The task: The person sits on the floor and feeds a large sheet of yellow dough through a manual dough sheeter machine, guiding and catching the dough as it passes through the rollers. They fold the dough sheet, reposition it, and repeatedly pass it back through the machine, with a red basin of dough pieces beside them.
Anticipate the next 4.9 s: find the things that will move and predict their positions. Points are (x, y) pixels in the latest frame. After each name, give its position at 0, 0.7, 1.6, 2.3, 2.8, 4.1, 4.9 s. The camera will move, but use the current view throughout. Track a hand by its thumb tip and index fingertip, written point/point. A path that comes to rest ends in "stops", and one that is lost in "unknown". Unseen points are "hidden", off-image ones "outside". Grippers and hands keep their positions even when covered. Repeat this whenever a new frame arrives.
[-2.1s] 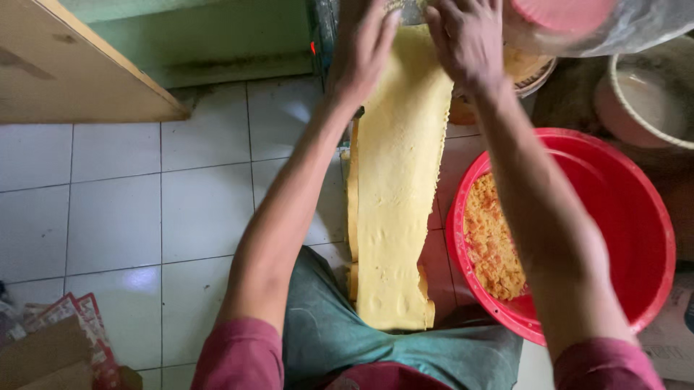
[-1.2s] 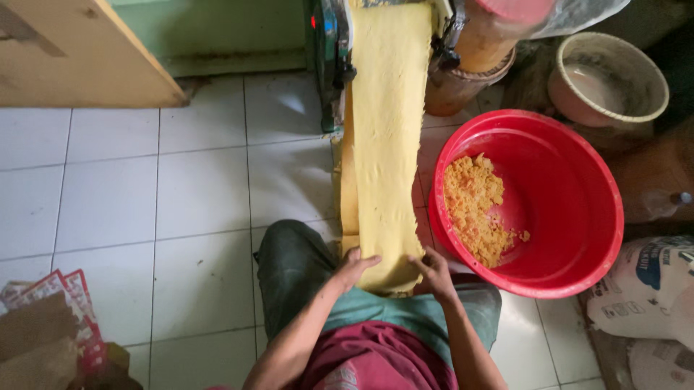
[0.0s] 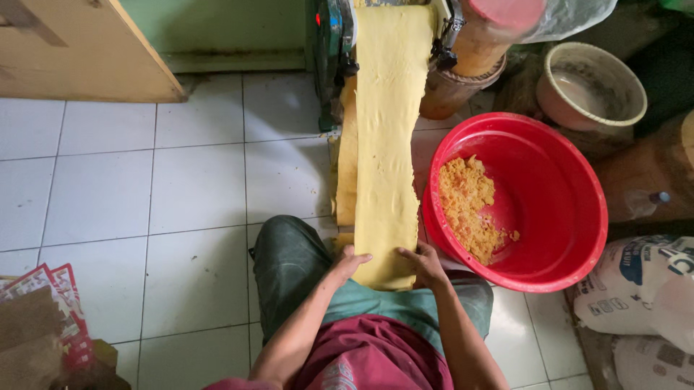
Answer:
long yellow dough sheet: (386, 149) (387, 150) (383, 151) (385, 154) (390, 156) (425, 155) (388, 152)
left hand: (376, 256)/(379, 250) (372, 264)/(371, 257) (373, 233)/(372, 226) (376, 241)/(372, 235) (361, 224)/(354, 231) (352, 185)/(359, 186) (359, 246)/(352, 242)
right hand: (400, 248)/(398, 242) (402, 255)/(399, 250) (398, 220)/(399, 221) (406, 245)/(407, 236) (408, 228)/(411, 229) (400, 168)/(392, 171) (407, 255)/(406, 252)

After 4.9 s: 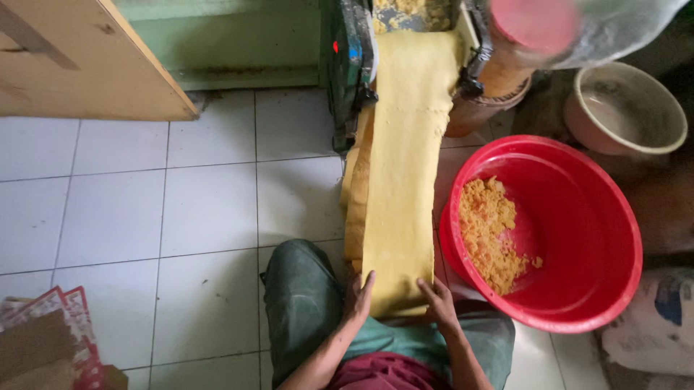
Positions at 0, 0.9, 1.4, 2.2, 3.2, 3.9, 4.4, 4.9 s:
long yellow dough sheet: (403, 173) (398, 173) (400, 171) (404, 168) (394, 190) (381, 173) (385, 172) (388, 172)
left hand: (372, 271)/(365, 265) (382, 280)/(377, 268) (384, 279)/(379, 264) (383, 277)/(381, 264) (381, 269)/(376, 258) (364, 267)/(363, 263) (369, 265)/(366, 266) (373, 264)/(372, 266)
right hand: (423, 281)/(421, 277) (410, 269)/(413, 266) (410, 268)/(411, 264) (407, 270)/(408, 261) (402, 273)/(402, 260) (403, 271)/(397, 268) (403, 277)/(399, 272) (406, 276)/(401, 269)

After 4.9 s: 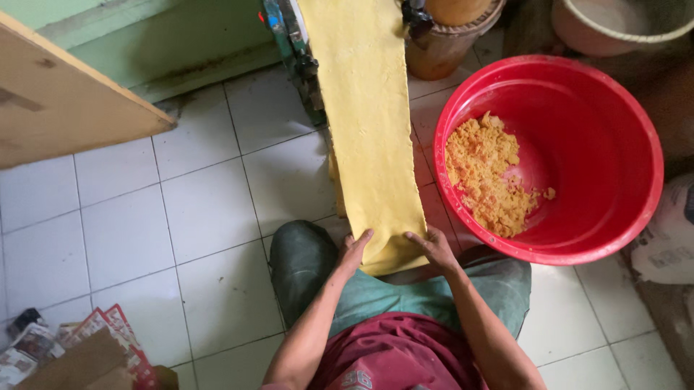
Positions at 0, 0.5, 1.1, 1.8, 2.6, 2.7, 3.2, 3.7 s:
long yellow dough sheet: (369, 132) (403, 125) (395, 142) (405, 130) (421, 134) (421, 133) (378, 151) (377, 128)
left hand: (373, 229)/(375, 232) (411, 255)/(405, 242) (380, 230)/(377, 223) (340, 185)/(340, 190) (357, 202)/(368, 210) (351, 207)/(364, 214) (377, 236)/(355, 223) (364, 216)/(364, 218)
right hand: (408, 235)/(403, 228) (432, 244)/(425, 242) (409, 233)/(409, 231) (405, 176)/(408, 176) (421, 187)/(420, 191) (424, 193)/(423, 196) (411, 221)/(416, 210) (398, 206)/(408, 201)

